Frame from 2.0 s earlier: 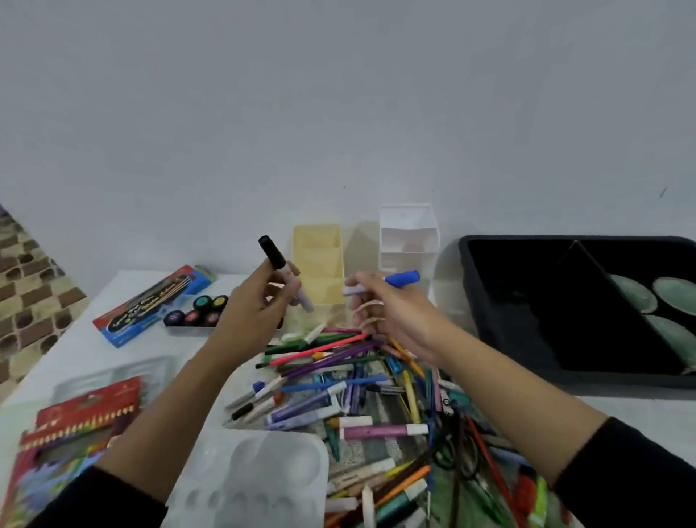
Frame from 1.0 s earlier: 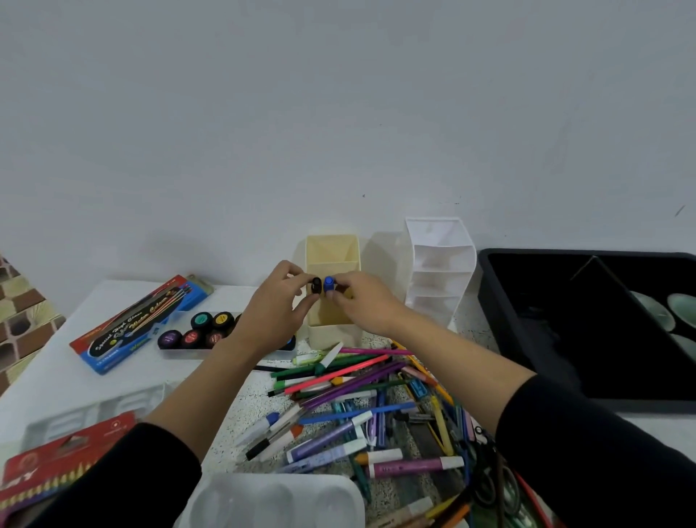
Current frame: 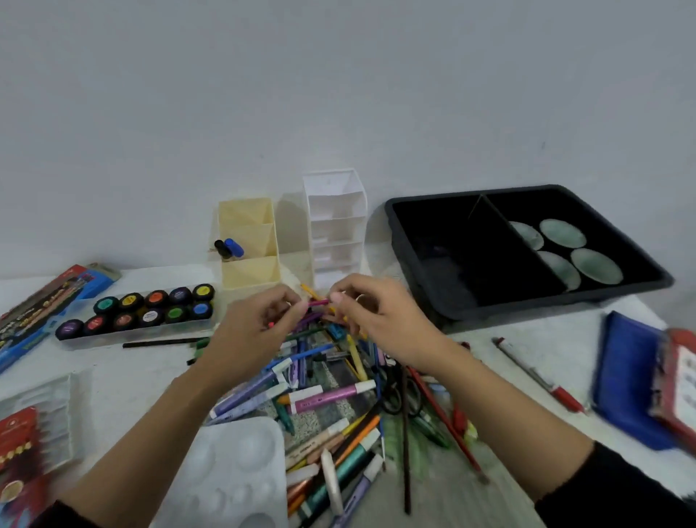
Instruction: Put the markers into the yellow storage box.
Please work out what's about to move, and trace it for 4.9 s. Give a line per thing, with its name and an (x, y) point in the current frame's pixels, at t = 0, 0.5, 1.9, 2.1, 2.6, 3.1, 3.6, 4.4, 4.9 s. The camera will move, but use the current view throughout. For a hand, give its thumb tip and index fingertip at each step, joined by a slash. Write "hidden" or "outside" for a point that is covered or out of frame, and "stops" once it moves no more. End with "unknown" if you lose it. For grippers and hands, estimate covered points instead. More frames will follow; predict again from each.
red-capped marker with black barrel: hidden (492, 392) (474, 380) (498, 358) (456, 333) (275, 330) (209, 228) (247, 245) (246, 249)
red-capped marker with white barrel: (541, 378) (540, 348) (542, 327) (538, 325) (549, 376) (391, 359) (268, 243) (265, 237) (260, 247)
dark pencil: hidden (507, 385) (504, 340) (513, 347) (518, 347) stops
left hand: (306, 304)/(303, 317) (491, 354)/(490, 357) (490, 352)/(473, 363) (516, 352)/(498, 352) (460, 330)/(456, 332) (283, 334)/(278, 328) (219, 234)/(209, 218) (251, 251)/(242, 244) (221, 263)/(214, 258)
right hand: (334, 294)/(331, 304) (529, 358)/(529, 358) (528, 345)/(520, 348) (531, 337)/(514, 336) (497, 352)/(482, 366) (351, 333)/(340, 334) (275, 248)/(265, 235) (267, 245)/(261, 239) (261, 271)/(256, 244)

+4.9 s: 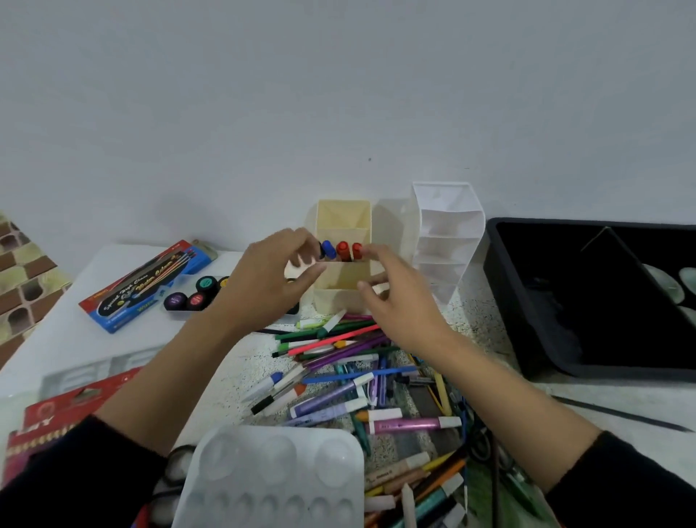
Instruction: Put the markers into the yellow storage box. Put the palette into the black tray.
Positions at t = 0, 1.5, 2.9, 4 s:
white paint palette: (272, 490) (493, 345) (583, 236) (682, 274)
left hand: (324, 267)/(317, 261) (486, 287)/(478, 294) (567, 201)/(555, 191) (640, 277)/(633, 274)
right hand: (359, 280)/(356, 251) (555, 288)/(549, 291) (633, 206)/(632, 201) outside

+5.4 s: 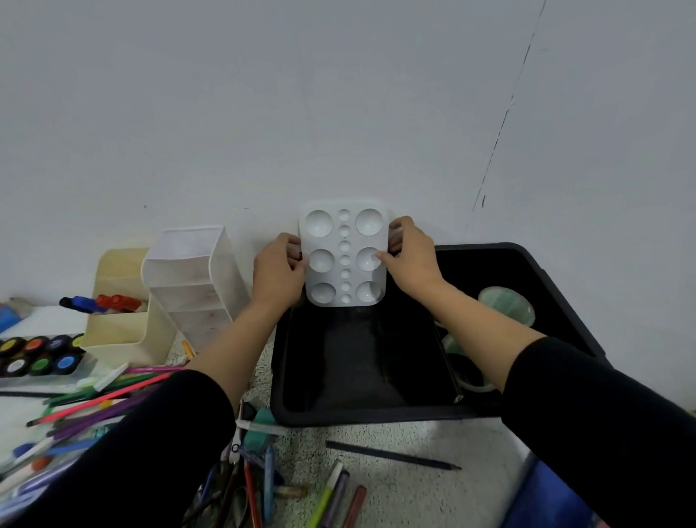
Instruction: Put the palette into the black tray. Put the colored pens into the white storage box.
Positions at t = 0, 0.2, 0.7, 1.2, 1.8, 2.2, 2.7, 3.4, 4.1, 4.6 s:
dark pencil: (393, 455) (393, 455) (393, 455) (373, 458) (408, 451) (385, 462) hidden hidden hidden hidden
lime green pen: (325, 495) (325, 495) (325, 495) (325, 495) (325, 495) (316, 511) (268, 468) (105, 328) (155, 316) (155, 316)
left hand: (305, 259)/(300, 247) (306, 263)/(291, 240) (378, 382)/(379, 383) (324, 428)/(334, 410) (316, 446)/(324, 439) outside/(322, 499) (278, 473)/(267, 482) (111, 327)/(108, 324) (164, 317)/(163, 307) (164, 314)/(177, 296)
right hand: (378, 255)/(390, 232) (383, 257)/(398, 232) (441, 360)/(438, 358) (390, 490)/(383, 465) (440, 456)/(419, 448) (389, 474)/(372, 452) (312, 493)/(294, 456) (205, 311)/(214, 292) (207, 290)/(190, 252) (215, 285)/(197, 254)

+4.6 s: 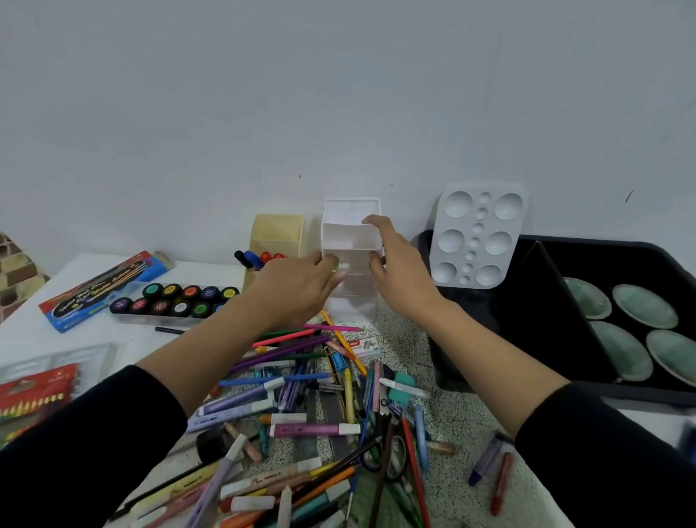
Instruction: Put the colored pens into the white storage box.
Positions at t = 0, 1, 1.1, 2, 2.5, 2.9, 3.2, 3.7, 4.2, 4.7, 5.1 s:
pale periwinkle pen: (232, 414) (232, 414) (235, 407) (267, 338) (320, 283) (311, 269) (321, 266) (333, 280) (339, 274) stops
magenta pen: (314, 430) (314, 430) (314, 430) (330, 334) (373, 265) (367, 251) (371, 245) (358, 277) (356, 275) (350, 276) (350, 274)
left hand: (345, 271)/(335, 259) (267, 367)/(267, 368) (260, 399)/(261, 398) (271, 346)/(275, 337) (322, 286)/(339, 283) (328, 269)/(322, 255) (336, 270)/(334, 263) (338, 273)/(352, 268) (335, 286)/(345, 263) (338, 275)/(341, 267) (338, 275)/(338, 264)
right hand: (374, 251)/(363, 221) (344, 323)/(345, 316) (316, 373)/(318, 379) (335, 343)/(326, 346) (368, 267)/(358, 269) (362, 256)/(358, 247) (367, 251)/(363, 241) (358, 280)/(351, 271) (356, 280)/(347, 267) (351, 277)/(344, 273) (353, 287)/(344, 273)

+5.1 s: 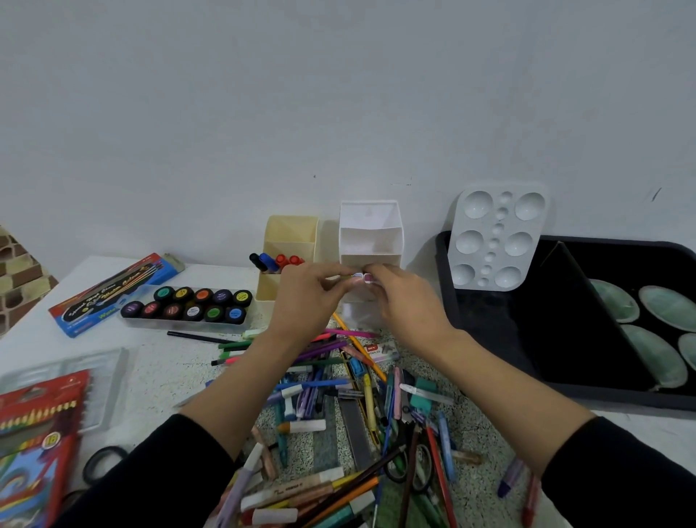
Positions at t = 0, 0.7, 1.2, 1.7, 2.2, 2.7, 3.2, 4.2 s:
purple pen: hidden (266, 402) (271, 395) (271, 369) (343, 295) (374, 279) (374, 272) (383, 281)
lilac pen: (238, 487) (238, 487) (206, 524) (278, 388) (412, 319) (413, 288) (417, 284) (398, 287)
left hand: (359, 278)/(358, 267) (254, 387)/(257, 387) (249, 398)/(250, 399) (261, 378)/(258, 381) (345, 298)/(345, 293) (379, 285)/(387, 265) (388, 277)/(379, 268) (382, 290)/(385, 273)
right hand: (372, 291)/(363, 276) (304, 379)/(299, 369) (251, 467)/(237, 467) (310, 373)/(307, 354) (408, 283)/(404, 280) (409, 287)/(408, 281) (391, 286)/(391, 273) (398, 292)/(397, 290)

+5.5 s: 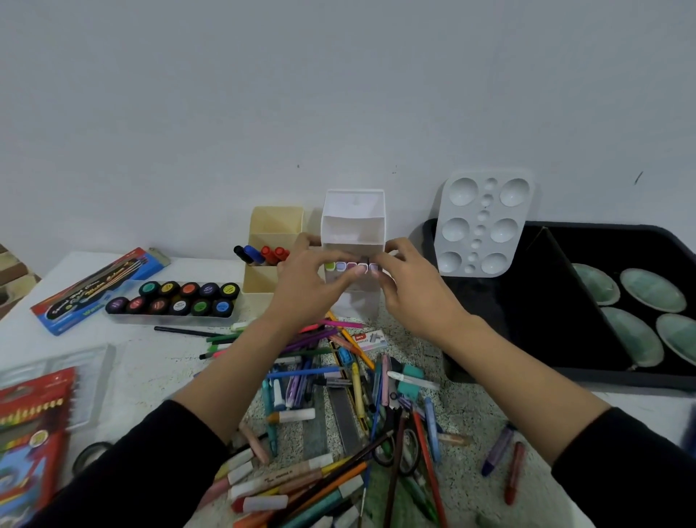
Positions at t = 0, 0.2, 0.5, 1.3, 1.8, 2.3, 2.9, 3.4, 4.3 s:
salmon pink pen: (223, 486) (223, 486) (223, 486) (223, 486) (242, 476) (266, 450) (301, 333) (310, 266) (321, 257)
cream pen: (281, 476) (281, 476) (281, 476) (273, 478) (260, 483) (279, 444) (349, 338) (379, 266) (357, 253)
left hand: (365, 264)/(364, 256) (363, 265)/(359, 253) (361, 265)/(356, 252) (241, 458)/(231, 452) (214, 499)/(210, 479) (240, 470)/(225, 479) (290, 333)/(293, 336) (313, 268)/(311, 264) (322, 260)/(326, 246)
right hand: (374, 266)/(370, 264) (377, 274)/(372, 269) (378, 275)/(372, 271) (281, 458)/(294, 461) (259, 477)/(264, 462) (281, 449)/(289, 440) (339, 331)/(334, 304) (375, 257)/(390, 240) (356, 259)/(348, 243)

